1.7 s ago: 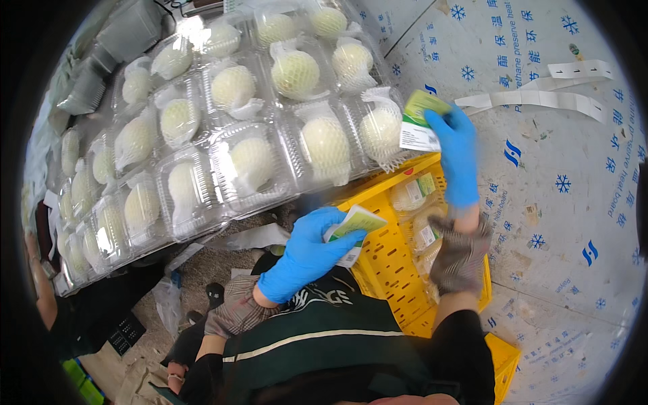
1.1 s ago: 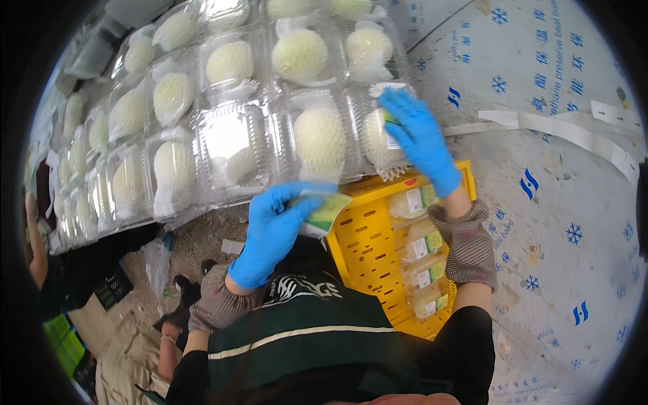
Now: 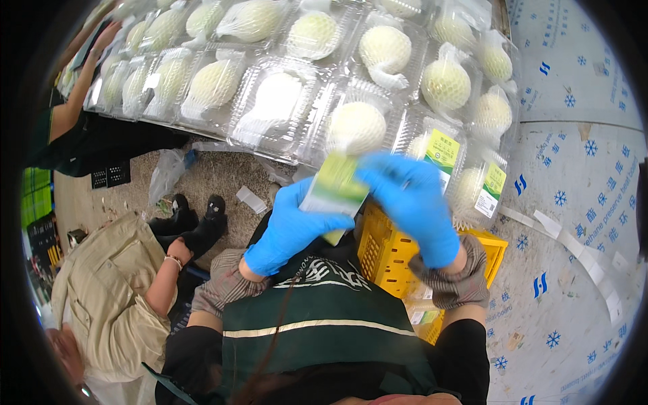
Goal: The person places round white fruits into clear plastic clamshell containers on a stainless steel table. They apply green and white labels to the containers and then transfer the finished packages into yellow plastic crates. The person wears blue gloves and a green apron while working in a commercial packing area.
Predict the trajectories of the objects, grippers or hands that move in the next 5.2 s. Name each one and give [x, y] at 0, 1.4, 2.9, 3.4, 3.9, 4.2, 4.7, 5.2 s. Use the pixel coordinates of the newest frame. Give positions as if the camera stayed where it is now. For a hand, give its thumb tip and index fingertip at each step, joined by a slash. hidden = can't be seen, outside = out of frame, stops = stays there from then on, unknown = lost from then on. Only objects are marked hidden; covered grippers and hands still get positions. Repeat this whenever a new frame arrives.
long strip of green and white labels: [330, 202] [198, 198] [156, 237] [112, 273] [101, 215] [98, 191] [159, 275] [137, 215]
green and white label: [336, 184] hidden [310, 142] [310, 142] [310, 142] [310, 142] [310, 142] hidden
left hand: [346, 208]/[341, 190] [190, 186]/[182, 177] [146, 232]/[171, 221] unknown
right hand: [363, 177]/[360, 163] [305, 74]/[321, 53] [175, 260]/[167, 254] [236, 220]/[234, 216] [124, 218]/[125, 201] [184, 197]/[190, 176] [162, 218]/[167, 189] [134, 184]/[126, 164]

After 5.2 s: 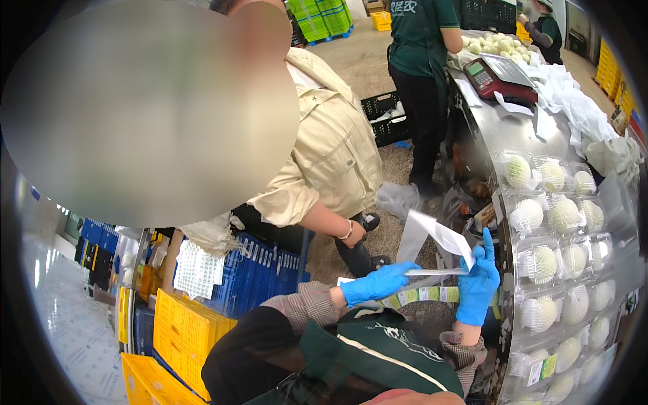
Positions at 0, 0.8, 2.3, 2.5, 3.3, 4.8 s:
long strip of green and white labels: [437, 248] [468, 266] [516, 280] [506, 259] [499, 216] [486, 171]
left hand: [409, 283]/[415, 274] [469, 261]/[485, 228] [517, 278]/[517, 271] [502, 255]/[514, 248] [495, 215]/[496, 214] [485, 167]/[488, 164]
right hand: [482, 259]/[487, 231] [477, 267]/[484, 265] [560, 269]/[559, 269] [560, 255]/[567, 260] [562, 210]/[564, 214] [532, 160]/[542, 167]

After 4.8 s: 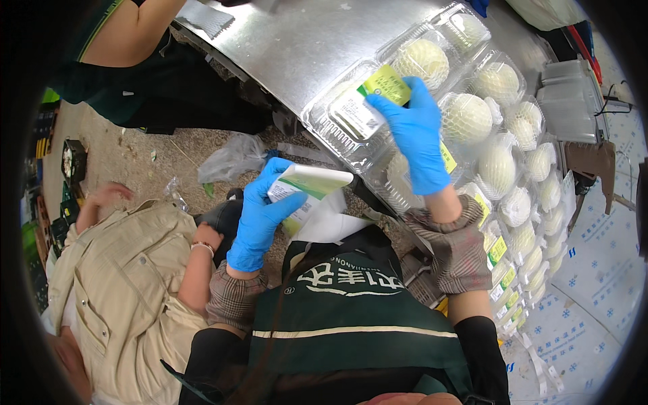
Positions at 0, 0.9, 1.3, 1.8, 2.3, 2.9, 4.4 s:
long strip of green and white labels: [309, 195] [339, 203] [240, 297] [312, 202] [268, 180] [295, 167] [450, 220]
green and white label: hidden [452, 58] [420, 50] [432, 52] stops
green and white label: hidden hidden hidden [324, 170] [321, 56] [304, 57] [304, 57]
green and white label: hidden hidden hidden hidden hidden [298, 165] [479, 114]
left hand: [303, 197]/[301, 172] [323, 229]/[322, 208] [236, 302]/[236, 295] [318, 195]/[319, 179] [259, 185]/[258, 169] [288, 142]/[290, 125] [453, 223]/[450, 203]
right hand: [373, 95]/[394, 83] [451, 48]/[460, 47] [416, 48]/[430, 33] [327, 167]/[331, 149] [313, 45]/[326, 43] [314, 97]/[314, 94] [505, 167]/[516, 153]

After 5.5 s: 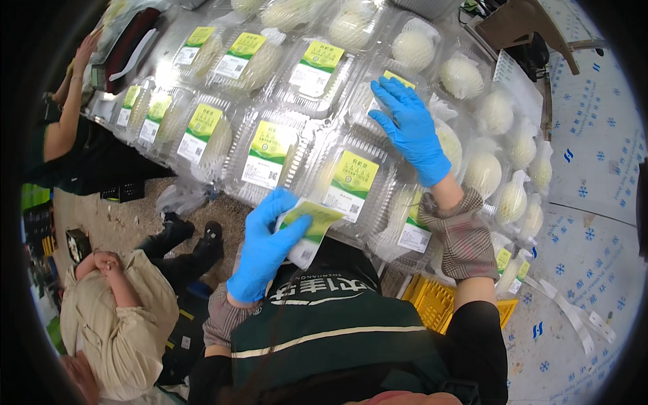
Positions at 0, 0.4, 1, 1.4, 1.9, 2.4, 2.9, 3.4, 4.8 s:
long strip of green and white labels: [309, 231] [362, 241] [406, 255] [448, 253] [427, 268] [334, 332] [240, 343] [250, 315] [474, 292]
green and white label: [309, 231] [362, 239] [455, 142] stops
green and white label: hidden hidden [412, 257] [504, 195] [488, 178] hidden hidden hidden [496, 178]
green and white label: hidden hidden hidden hidden [429, 268] [327, 334] [236, 344] [245, 317] [516, 196]
left hand: [305, 219]/[307, 200] [362, 225]/[361, 212] [404, 242]/[412, 221] [446, 265]/[438, 245] [426, 268]/[429, 245] [326, 327]/[327, 314] [233, 339]/[239, 337] [242, 311]/[248, 310] [477, 287]/[485, 275]
right hand: [377, 109]/[386, 80] [379, 232]/[382, 217] [448, 147]/[453, 127] [506, 185]/[504, 177] [487, 182]/[491, 162] [326, 289]/[319, 274] [141, 237]/[133, 212] [216, 266]/[223, 260] [516, 192]/[529, 180]

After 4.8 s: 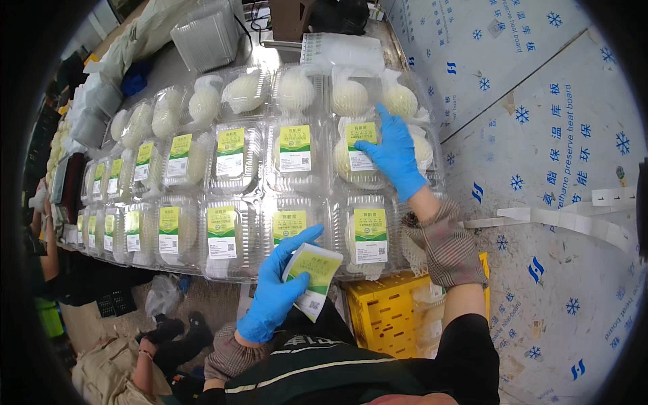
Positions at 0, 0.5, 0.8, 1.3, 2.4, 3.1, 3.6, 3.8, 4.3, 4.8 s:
long strip of green and white labels: [312, 278] [363, 254] [345, 241] [391, 272] [229, 342] [178, 376] [315, 282] [316, 256] [305, 212] [322, 208]
green and white label: [312, 278] [391, 198] [427, 143] [422, 146] stops
green and white label: hidden hidden hidden hidden hidden [168, 392] [322, 228] [421, 83] [409, 85] [409, 85]
green and white label: hidden hidden hidden hidden hidden hidden hidden [320, 231] [307, 196] [324, 183]
left hand: [313, 270]/[316, 252] [368, 252]/[359, 241] [338, 242]/[332, 236] [361, 296]/[356, 252] [206, 363]/[205, 357] [175, 388]/[135, 356] [313, 277]/[307, 264] [313, 247]/[312, 229] [301, 192]/[299, 187] [313, 174]/[313, 166]
right hand: [361, 142]/[369, 120] [405, 175]/[403, 173] [423, 137]/[425, 121] [407, 298]/[409, 280] [212, 318]/[213, 309] [186, 363]/[187, 354] [351, 187]/[351, 182] [420, 79]/[423, 73] [391, 96]/[396, 94] [354, 152]/[350, 151]

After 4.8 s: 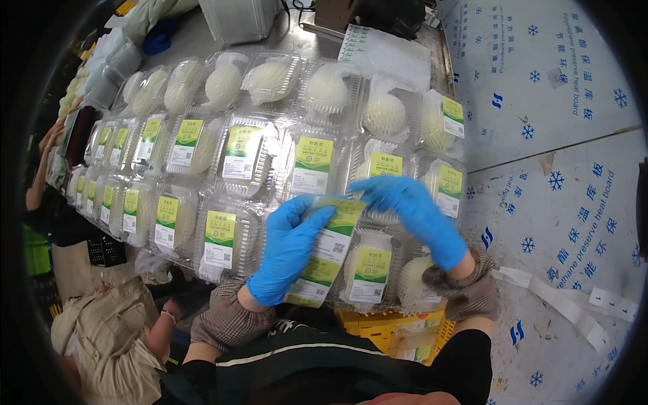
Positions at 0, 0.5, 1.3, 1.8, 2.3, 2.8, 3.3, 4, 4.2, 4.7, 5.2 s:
long strip of green and white labels: [326, 248] [294, 243] [275, 248] [231, 236] [157, 246] [148, 217] [146, 234] [131, 212] [120, 215] [108, 203] [99, 206]
green and white label: [334, 228] [398, 99] [394, 99] stops
green and white label: hidden [295, 222] [337, 74] [323, 84] stops
green and white label: hidden hidden [276, 223] [229, 219] [260, 74] stops
green and white label: hidden hidden hidden hidden [149, 234] [146, 195] [229, 57] [218, 72] stops
green and white label: hidden hidden hidden hidden hidden hidden [138, 211] [163, 81] [184, 77] [145, 93] [145, 93]
green and white label: hidden hidden hidden hidden hidden hidden hidden [120, 201] [108, 208] [100, 176] [116, 103]
left hand: [325, 210]/[326, 198] [291, 238]/[290, 217] [271, 239]/[269, 224] [219, 211]/[221, 202] [161, 261]/[161, 247] [144, 203]/[147, 192] [143, 218]/[149, 211] [129, 213]/[134, 210] [119, 220]/[120, 208] [105, 195]/[110, 191] [94, 197]/[96, 188]
right hand: [374, 192]/[370, 184] [392, 95]/[405, 78] [330, 79]/[338, 65] [247, 178]/[250, 173] [264, 73]/[274, 54] [147, 189]/[153, 177] [217, 62]/[229, 48] [156, 86]/[163, 75] [178, 74]/[186, 58] [105, 151]/[111, 145] [109, 145]/[115, 139]

